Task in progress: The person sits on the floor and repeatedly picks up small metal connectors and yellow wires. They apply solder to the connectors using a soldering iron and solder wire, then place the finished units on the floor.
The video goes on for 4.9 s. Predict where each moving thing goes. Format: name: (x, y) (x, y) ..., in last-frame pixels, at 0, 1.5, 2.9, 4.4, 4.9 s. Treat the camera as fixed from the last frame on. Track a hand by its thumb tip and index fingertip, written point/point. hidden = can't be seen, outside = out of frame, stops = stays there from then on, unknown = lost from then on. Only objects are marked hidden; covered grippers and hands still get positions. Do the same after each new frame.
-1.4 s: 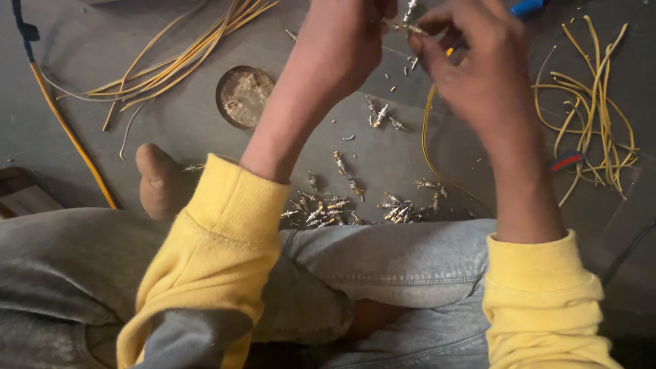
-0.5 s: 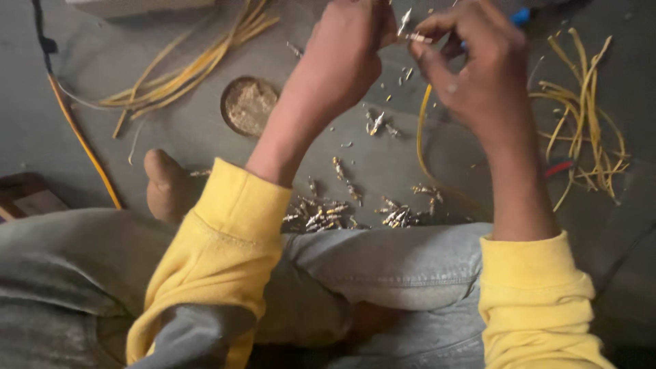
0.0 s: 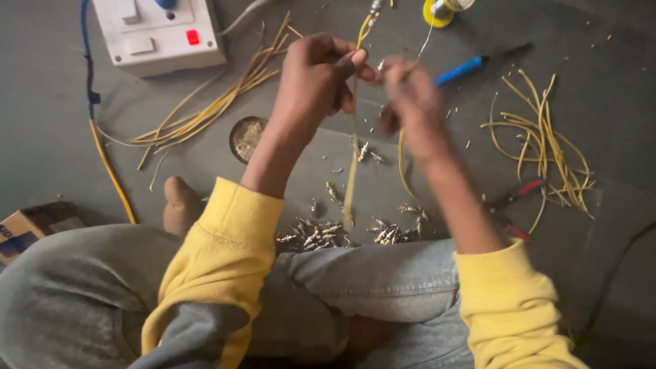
yellow and grey wire pair with connector: (357, 77) (321, 108) hidden hidden hidden
pile of small metal connectors: (320, 235) (320, 235) (320, 235) (357, 200) (370, 186)
left hand: (360, 53)/(360, 60) (317, 49)/(324, 58) (260, 55)/(256, 46) (352, 188)/(327, 177) (349, 198)/(341, 188)
right hand: (395, 75)/(390, 67) (325, 140)/(331, 147) (398, 167)/(391, 159) (355, 221)/(360, 207) (361, 215)/(360, 210)

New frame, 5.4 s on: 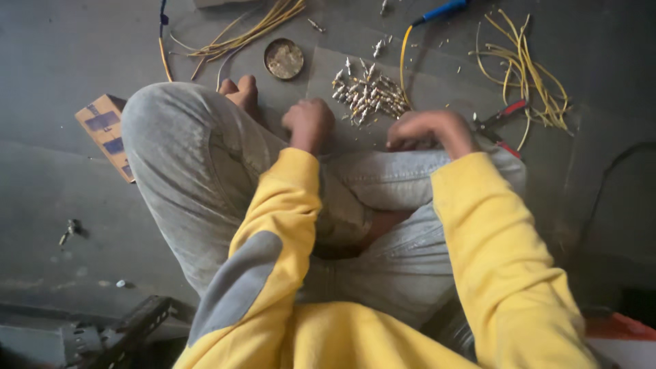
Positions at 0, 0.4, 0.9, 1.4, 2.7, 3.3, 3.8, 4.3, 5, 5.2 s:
pile of small metal connectors: (369, 94) (374, 96) (379, 82) (382, 76) stops
small metal connector: hidden hidden hidden hidden hidden (386, 30) (389, 33) (387, 47) (365, 50) (365, 50)
left hand: (322, 112)/(320, 113) (348, 111)/(343, 104) (382, 109)/(372, 112) (331, 1)/outside (346, 70)/(349, 61) (378, 18)/(381, 17) (379, 13)/(390, 11) (382, 23)/(384, 27) (324, 4)/outside (323, 7)/outside
right hand: (392, 147)/(390, 150) (402, 115)/(397, 120) (404, 100)/(400, 105) (390, 36)/(390, 37) (393, 27)/(393, 30) (388, 23)/(392, 10) (395, 25)/(401, 21) (393, 35)/(397, 33) (400, 36)/(400, 35) (400, 34)/(401, 32)

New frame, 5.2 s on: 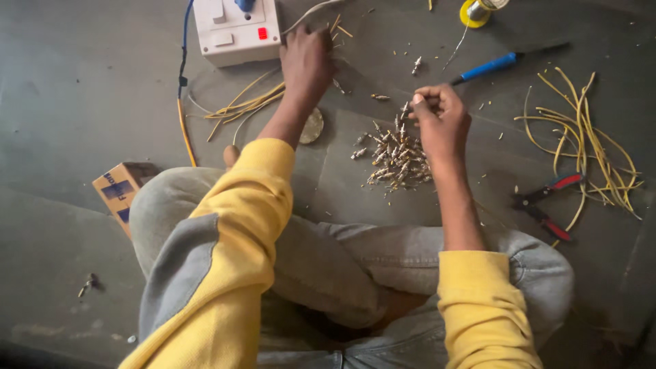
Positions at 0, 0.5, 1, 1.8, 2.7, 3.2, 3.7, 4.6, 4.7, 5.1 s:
round yellow flux tin: (311, 125) (311, 125) (293, 116) (424, 41) (439, 34) (429, 38) (427, 44) (422, 50) (415, 53) (437, 46)
yellow and grey wire pair: hidden hidden hidden (382, 96) (389, 75) (361, 90) (359, 84) (356, 101) (362, 102) (356, 94)
right hand: (416, 97)/(417, 94) (333, 129)/(342, 108) (293, 136)/(301, 80) (480, 52)/(421, 42) (486, 52)/(441, 31) (475, 59)/(440, 17) (464, 70)/(442, 19) (456, 75)/(434, 26) (444, 79)/(430, 27) (478, 67)/(444, 24)

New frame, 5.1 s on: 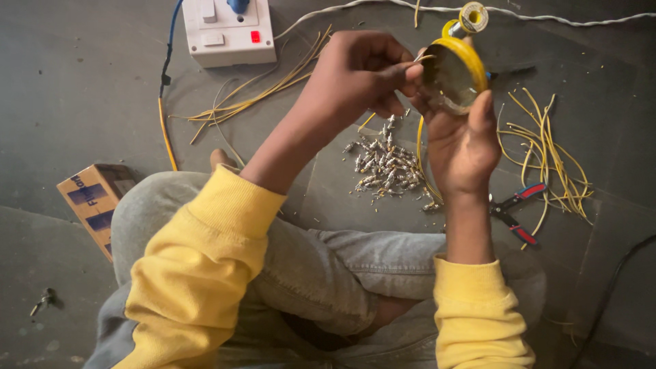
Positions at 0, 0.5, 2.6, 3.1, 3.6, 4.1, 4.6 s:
round yellow flux tin: (453, 75) (323, 164) (333, 159) stops
blue soldering iron: (490, 75) (490, 75) hidden hidden (410, 89) (384, 97) (375, 99)
yellow and grey wire pair: (372, 116) (346, 79) hidden hidden (300, 111) stops
left hand: (415, 69)/(412, 74) (381, 64)/(365, 50) unknown
right hand: (494, 98)/(457, 54) (329, 141)/(325, 148) (586, 60)/(573, 55) (606, 59)/(566, 64) (471, 68)/(483, 63) (444, 74)/(456, 75) (429, 80)/(442, 85)

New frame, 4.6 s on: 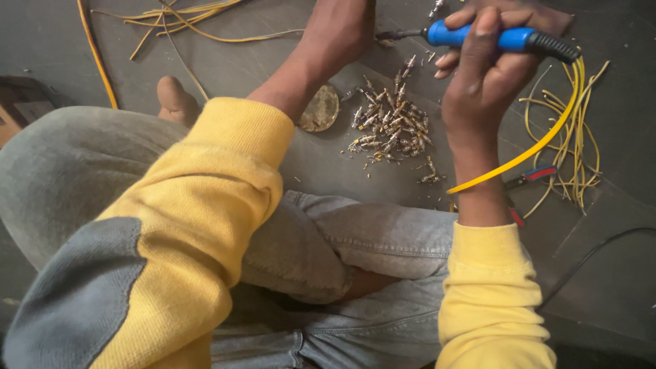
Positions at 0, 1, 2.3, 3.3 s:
blue soldering iron: (478, 37) (570, 27) (600, 23) (426, 35)
left hand: (367, 7)/(368, 5) (364, 7)/(365, 7) (363, 9)/(365, 10) (381, 28)/(368, 9)
right hand: (484, 21)/(494, 32) (596, 12)/(582, 14) (636, 17)/(622, 13) (400, 49)/(398, 33)

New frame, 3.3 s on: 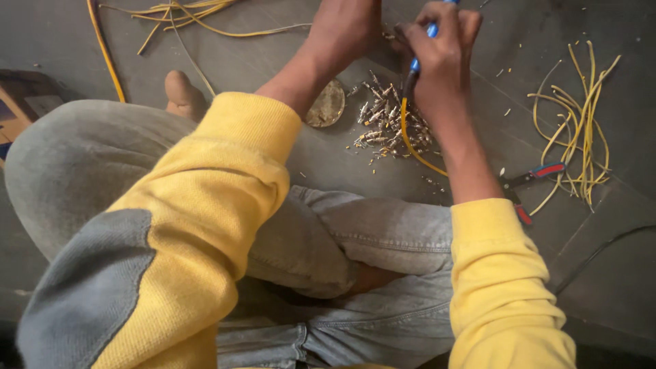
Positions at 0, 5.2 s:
blue soldering iron: (430, 33) (427, 106)
right hand: (404, 46)/(402, 31) (414, 109)/(420, 91)

